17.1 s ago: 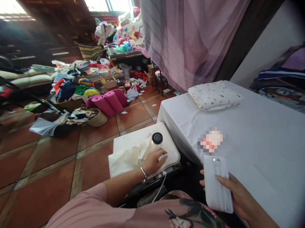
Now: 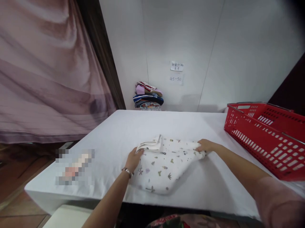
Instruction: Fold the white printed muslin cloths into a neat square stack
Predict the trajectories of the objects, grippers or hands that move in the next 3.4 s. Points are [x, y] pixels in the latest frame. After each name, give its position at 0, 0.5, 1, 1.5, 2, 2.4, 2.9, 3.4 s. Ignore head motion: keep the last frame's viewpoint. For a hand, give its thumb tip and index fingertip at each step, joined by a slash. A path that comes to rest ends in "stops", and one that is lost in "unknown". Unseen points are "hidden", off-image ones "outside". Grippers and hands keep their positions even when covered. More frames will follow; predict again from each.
white printed muslin cloth: [164, 163] [163, 99] [164, 139] [162, 141] [162, 150] [166, 137] [166, 133] [169, 134]
left hand: [143, 149]/[144, 148] [130, 106]/[129, 99] [135, 148]/[132, 146] [136, 144]/[137, 143] [128, 156]/[128, 154] [134, 119]/[135, 119] [141, 139]/[136, 138] [142, 147]/[140, 148]
right hand: [196, 149]/[197, 146] [205, 107]/[203, 101] [191, 148]/[188, 146] [187, 151]/[187, 154] [192, 173]/[187, 169] [193, 123]/[191, 125] [193, 138]/[193, 135] [207, 145]/[205, 142]

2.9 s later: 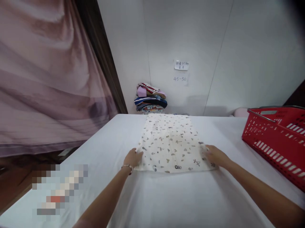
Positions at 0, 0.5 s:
left hand: [142, 152]/[137, 149] [142, 166]/[141, 167]
right hand: [205, 152]/[204, 146] [225, 162]/[220, 157]

